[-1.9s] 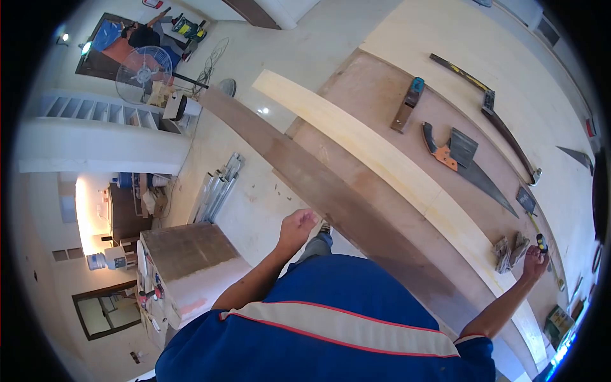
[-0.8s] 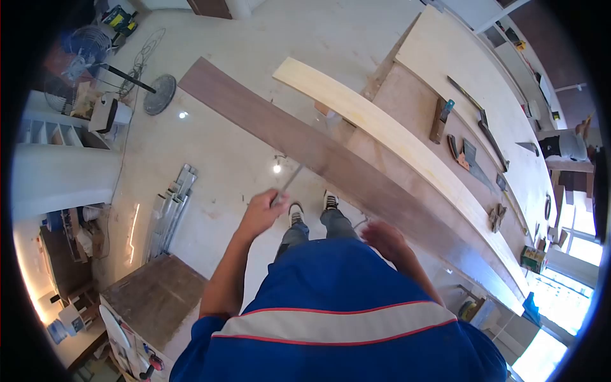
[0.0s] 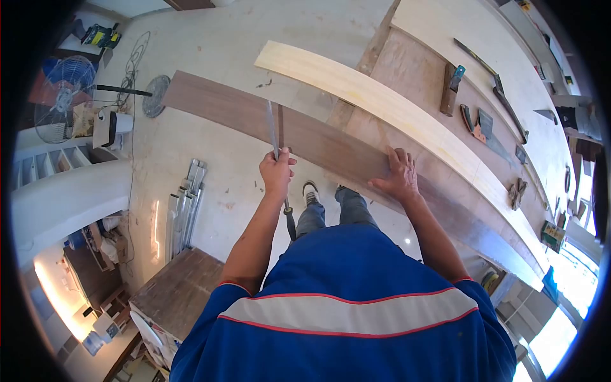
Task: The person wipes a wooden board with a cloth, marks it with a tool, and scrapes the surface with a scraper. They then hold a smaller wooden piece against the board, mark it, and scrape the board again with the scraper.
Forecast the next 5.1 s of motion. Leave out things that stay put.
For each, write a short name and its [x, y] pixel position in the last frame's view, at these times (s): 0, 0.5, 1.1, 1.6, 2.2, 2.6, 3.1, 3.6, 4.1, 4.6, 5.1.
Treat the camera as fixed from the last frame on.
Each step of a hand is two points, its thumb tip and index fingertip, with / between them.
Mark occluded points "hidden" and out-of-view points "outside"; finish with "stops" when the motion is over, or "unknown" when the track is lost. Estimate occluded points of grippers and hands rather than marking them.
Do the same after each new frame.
metal file with black and yellow handle: [279, 167] [275, 176] [270, 197] [291, 182] [313, 167] [307, 168] [289, 176] [310, 183] [391, 196] [446, 170] [470, 156]
long board with brown laminate: [396, 180] [389, 187] [372, 183] [370, 183] [385, 186] stops
left hand: [286, 148]/[287, 155] [284, 160]/[283, 165] [287, 182]/[287, 182] [306, 169]/[303, 167] [321, 166]/[318, 159] [314, 170]/[310, 164] [286, 182]/[285, 180] [306, 211]/[308, 208] [409, 240]/[409, 224] [478, 210]/[482, 204] [500, 273]/[501, 271]
right hand: [373, 181]/[389, 149] [364, 185]/[381, 161] [350, 141]/[337, 121] [346, 145]/[336, 127] [341, 148]/[342, 135] [336, 158]/[341, 136] [328, 181]/[339, 143] [328, 218]/[332, 205] [424, 251]/[419, 249] [447, 294]/[448, 294] [473, 299]/[474, 298]

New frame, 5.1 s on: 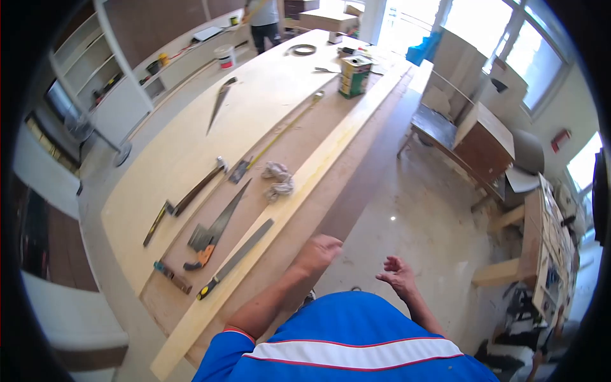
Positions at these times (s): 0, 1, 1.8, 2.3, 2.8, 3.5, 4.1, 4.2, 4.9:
left hand: [339, 250]/[340, 243] [461, 203]/[459, 199] [481, 191]/[481, 193] [493, 190]/[494, 194] [518, 202]/[516, 205] [529, 228]/[526, 234] [527, 227]/[525, 232] [523, 227]/[521, 233] [518, 242]/[514, 248]
right hand: [378, 276]/[386, 261] [457, 208]/[460, 191] [483, 203]/[486, 206] [488, 194]/[489, 197] [512, 202]/[511, 209] [521, 236]/[519, 236] [512, 235]/[510, 237] [509, 233]/[507, 236] [514, 247]/[509, 247]

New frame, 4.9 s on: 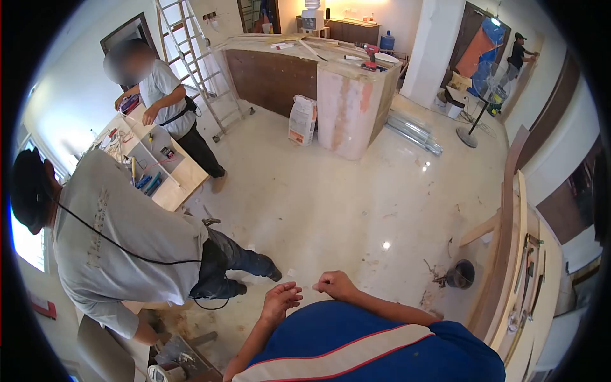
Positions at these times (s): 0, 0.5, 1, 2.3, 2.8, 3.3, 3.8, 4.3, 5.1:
left hand: [293, 291]/[295, 284] [331, 261]/[330, 256] [367, 236]/[364, 234] [413, 228]/[416, 232] [428, 255]/[431, 259] [442, 275]/[442, 278] [471, 283]/[468, 286] [479, 323]/[473, 325] [503, 342]/[500, 345]
right hand: [313, 286]/[323, 289] [350, 262]/[358, 260] [381, 242]/[380, 241] [421, 235]/[419, 239] [433, 262]/[430, 264] [445, 290]/[440, 290] [470, 304]/[463, 306] [445, 345]/[443, 348] [463, 362]/[459, 362]

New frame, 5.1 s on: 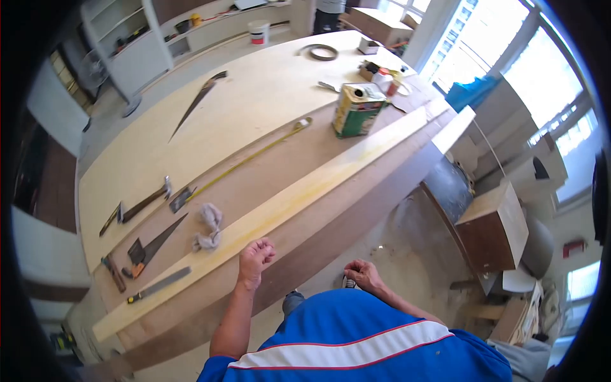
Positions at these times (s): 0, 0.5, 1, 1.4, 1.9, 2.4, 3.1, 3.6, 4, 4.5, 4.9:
steel scraper knife: [328, 87] [328, 87] [328, 87] [328, 87] [328, 87] [325, 99] [410, 192] [425, 227] [396, 308] [376, 344] [357, 318]
left hand: [268, 248]/[270, 242] [370, 219]/[365, 214] [312, 154]/[314, 155] [306, 98]/[301, 96] [328, 87]/[337, 78] [320, 96]/[319, 94] [411, 184]/[416, 191] [438, 229]/[439, 235] [403, 311]/[407, 311] [380, 339]/[385, 339] [355, 317]/[360, 317]
right hand: [346, 272]/[346, 271] [417, 236]/[416, 237] [432, 226]/[431, 228] [448, 210]/[448, 213] [453, 222]/[454, 227] [453, 205]/[454, 209] [446, 166]/[442, 167] [429, 210]/[427, 213] [399, 275]/[400, 275] [364, 294]/[363, 292] [335, 272]/[337, 271]

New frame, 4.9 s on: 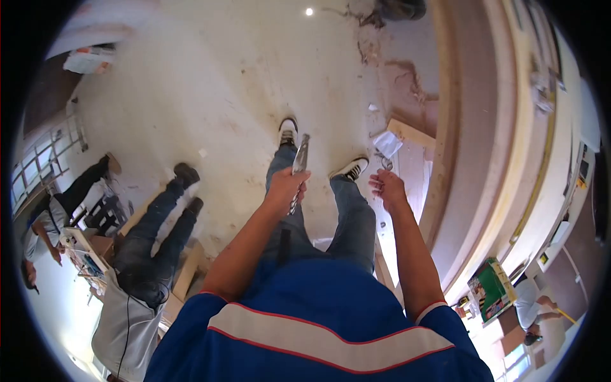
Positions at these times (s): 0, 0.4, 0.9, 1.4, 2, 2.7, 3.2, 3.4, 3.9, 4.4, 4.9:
steel scraper knife: [299, 170] [312, 144] [327, 141] [322, 142] [324, 137] [320, 138] [315, 137] [321, 138] [298, 129] [170, 81] hidden
short wooden block: hidden [430, 133] [430, 133] [430, 133] [430, 133] [371, 134] [370, 138] [373, 136] [340, 106] [179, 59] hidden
yellowish scrap wood plank: [411, 134] [411, 134] [411, 134] [412, 130] [399, 139] [355, 125] [355, 125] [355, 125] [355, 125] [355, 125] hidden
left hand: [309, 172]/[304, 179] [319, 145]/[317, 150] [334, 141]/[334, 144] [331, 141]/[331, 143] [334, 137]/[334, 139] [330, 138]/[329, 140] [325, 139]/[324, 140] [332, 142]/[330, 142] [304, 129]/[314, 133] [190, 129]/[213, 90] unknown
right hand: [380, 170]/[376, 171] [375, 139]/[374, 143] [387, 124]/[384, 129] [399, 121]/[399, 127] [359, 131]/[362, 136] [376, 134]/[374, 143] [371, 143]/[371, 144] [375, 144]/[373, 144] [353, 142]/[345, 125] [286, 116]/[267, 83] unknown

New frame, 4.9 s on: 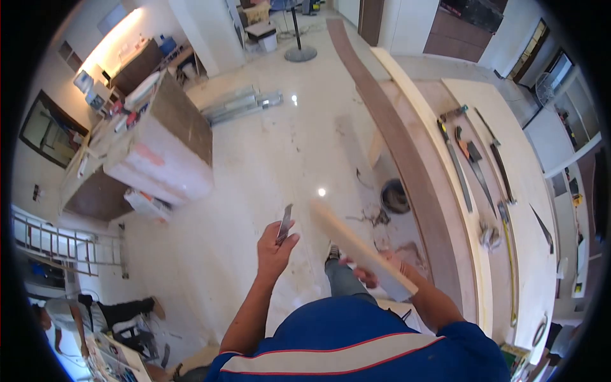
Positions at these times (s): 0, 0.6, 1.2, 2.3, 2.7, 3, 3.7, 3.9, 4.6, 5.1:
steel scraper knife: [284, 228] [291, 150] [297, 91] [338, 76] [333, 90] [347, 86] [372, 85] stops
short wooden block: [363, 250] [317, 55] [323, 33] [377, 57] [385, 70] [384, 84] [378, 96] [381, 95] [382, 93] [384, 90]
long board with brown laminate: [425, 201] [425, 201] [390, 116] [389, 97] [393, 94] stops
left hand: [296, 236]/[290, 225] [294, 160]/[295, 145] [296, 94]/[292, 94] [339, 77]/[333, 79] [335, 89]/[330, 92] [348, 85]/[346, 86] [369, 84]/[372, 83] stops
right hand: [379, 259]/[345, 262] [362, 150]/[339, 166] [364, 101]/[381, 85] [366, 93]/[394, 87] [381, 90]/[402, 92] [386, 93]/[400, 97] stops

